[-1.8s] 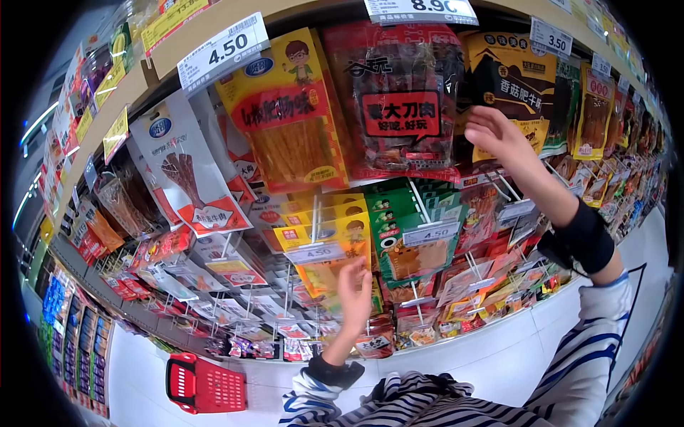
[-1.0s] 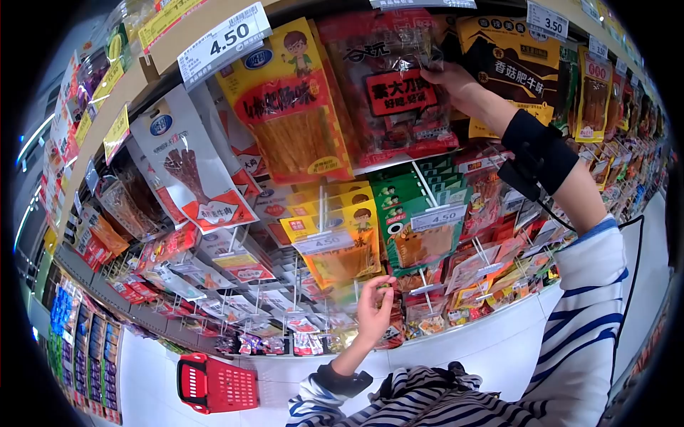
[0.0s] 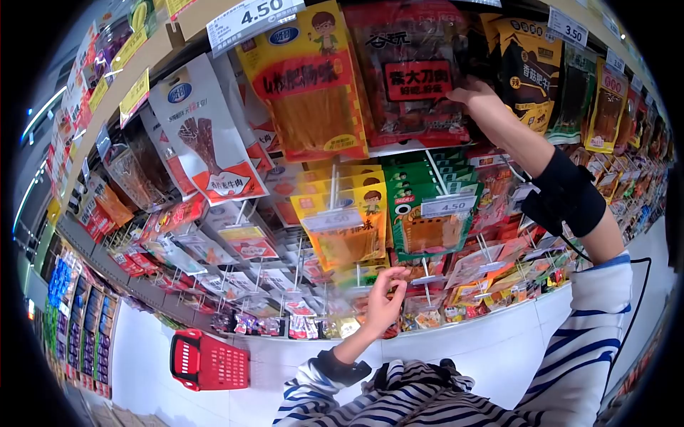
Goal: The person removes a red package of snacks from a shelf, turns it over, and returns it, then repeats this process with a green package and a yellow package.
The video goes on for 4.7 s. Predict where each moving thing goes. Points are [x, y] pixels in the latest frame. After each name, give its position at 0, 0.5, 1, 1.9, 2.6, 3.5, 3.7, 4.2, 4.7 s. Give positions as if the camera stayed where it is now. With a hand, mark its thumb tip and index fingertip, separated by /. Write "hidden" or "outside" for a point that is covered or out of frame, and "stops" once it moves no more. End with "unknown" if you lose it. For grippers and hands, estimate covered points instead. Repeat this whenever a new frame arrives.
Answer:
red and clear snack bag with black label: [411, 75] [415, 129] stops
left hand: [404, 284]/[401, 270] [393, 283]/[389, 269] [284, 210]/[285, 202] [311, 187]/[310, 182] [293, 183]/[296, 178] [307, 206]/[312, 203] [305, 207]/[310, 203] [309, 227]/[307, 216] [324, 212]/[324, 206]
right hand: [451, 90]/[458, 79] [513, 181]/[491, 133] [443, 286]/[436, 284] [444, 285]/[437, 283] [447, 285]/[440, 284] [447, 292]/[439, 290] [447, 293]/[439, 291] [443, 297]/[435, 296] [443, 300]/[435, 298]

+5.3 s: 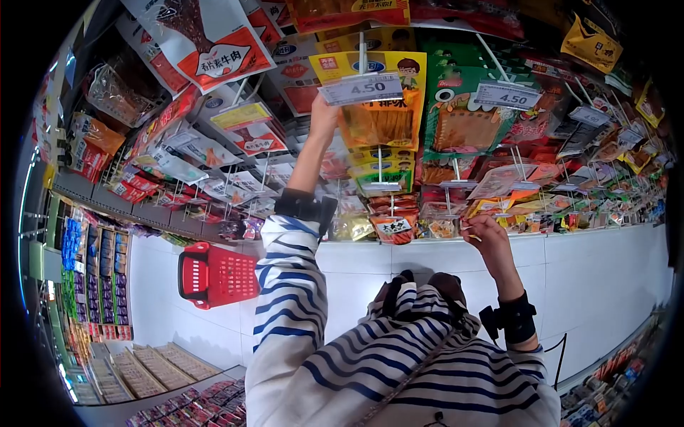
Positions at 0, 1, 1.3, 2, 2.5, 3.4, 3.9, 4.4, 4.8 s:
red cartoon-mouth snack packet: [449, 172] [449, 172] [449, 172] [449, 172] [449, 172] [449, 172] [441, 171] [451, 191] [452, 231]
left hand: [346, 95]/[344, 85] [392, 296]/[362, 283] [388, 334]/[360, 325] [360, 339]/[335, 327] [380, 302]/[373, 290] [405, 276]/[402, 267] [416, 284]/[414, 274] [415, 283]/[415, 274] [408, 270]/[406, 261]
right hand: [480, 226]/[473, 223] [544, 288]/[539, 272] [529, 311]/[525, 296] [508, 309]/[506, 296] [442, 308]/[437, 308] [464, 183]/[468, 172] [455, 184]/[455, 183] [473, 207]/[470, 209] [477, 244]/[472, 240]

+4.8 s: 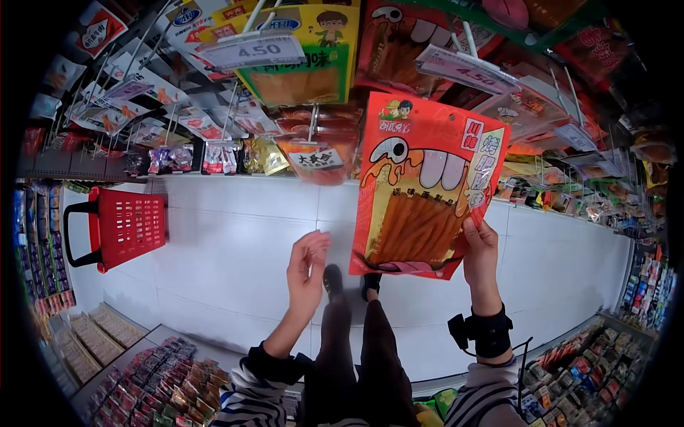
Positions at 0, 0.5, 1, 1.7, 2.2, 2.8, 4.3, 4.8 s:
red cartoon-mouth snack packet: [423, 187] [424, 222] [415, 227] [412, 226] [413, 228] [400, 235] [431, 140] [421, 87]
left hand: [320, 252]/[319, 233] [417, 266]/[402, 215] [441, 255]/[413, 198] [441, 255]/[433, 203] [356, 262]/[362, 242] [347, 261]/[359, 252] [388, 164]/[385, 157] [392, 117]/[388, 110]
right hand: [467, 220]/[457, 210] [457, 263]/[449, 254] [452, 268]/[443, 259] [450, 267]/[440, 260] [456, 253]/[445, 245] [446, 250]/[433, 243] [472, 90]/[470, 76] [462, 60]/[459, 58]

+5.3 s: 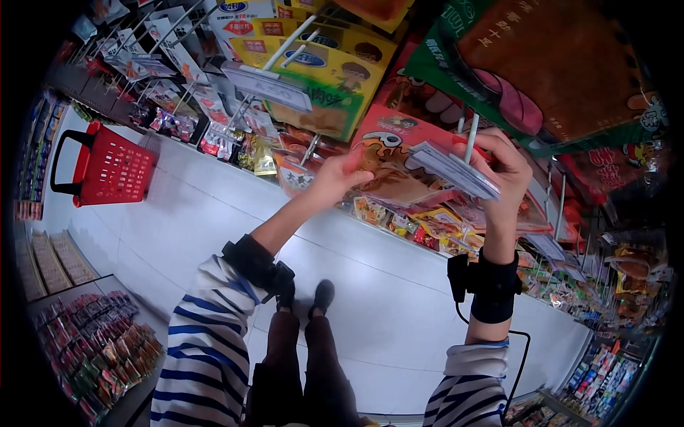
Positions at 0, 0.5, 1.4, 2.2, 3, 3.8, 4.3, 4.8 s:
red cartoon-mouth snack packet: [408, 160] [410, 149] [412, 142] [415, 131] [431, 147] stops
left hand: [374, 172]/[368, 173] [373, 169]/[368, 170] [384, 158]/[383, 151] [362, 152]/[354, 135] [271, 352]/[261, 333] outside outside [501, 425]/[505, 416]
right hand: [462, 153]/[465, 136] [474, 126]/[472, 121] [489, 185]/[491, 152] [446, 286]/[448, 268] [410, 374]/[402, 359] outside outside outside/[501, 426]

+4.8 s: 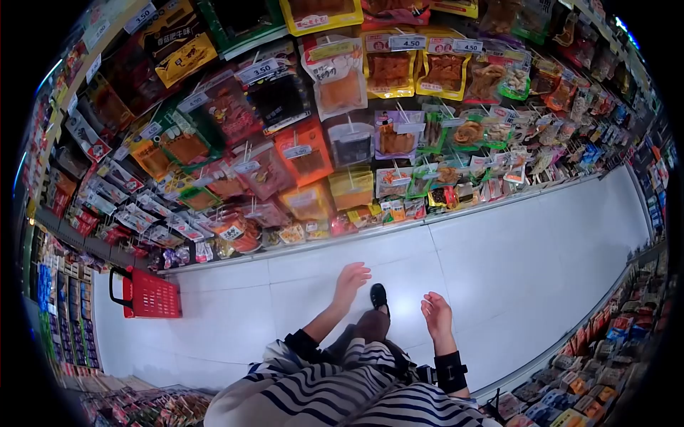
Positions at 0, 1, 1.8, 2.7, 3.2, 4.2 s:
red and yellow spicy beef packet: [455, 7] [455, 7] [455, 7] outside outside outside
left hand: [361, 274]/[363, 265] [377, 195]/[379, 189] [414, 153]/[413, 150] [419, 149]/[418, 147] [427, 142]/[426, 139] outside
right hand: [436, 299]/[431, 294] [432, 194]/[428, 193] outside outside outside outside

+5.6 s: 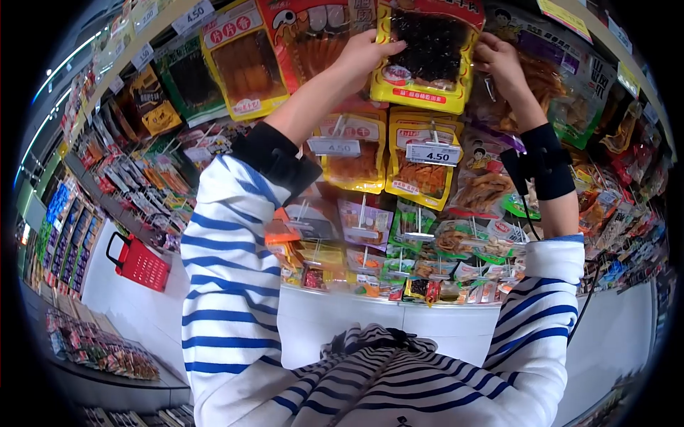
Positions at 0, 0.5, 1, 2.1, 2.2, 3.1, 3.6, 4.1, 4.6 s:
red and yellow spicy beef packet: [427, 48] [440, 57] hidden [434, 68] stops
right hand: [475, 42]/[467, 34] [488, 44]/[481, 38] unknown

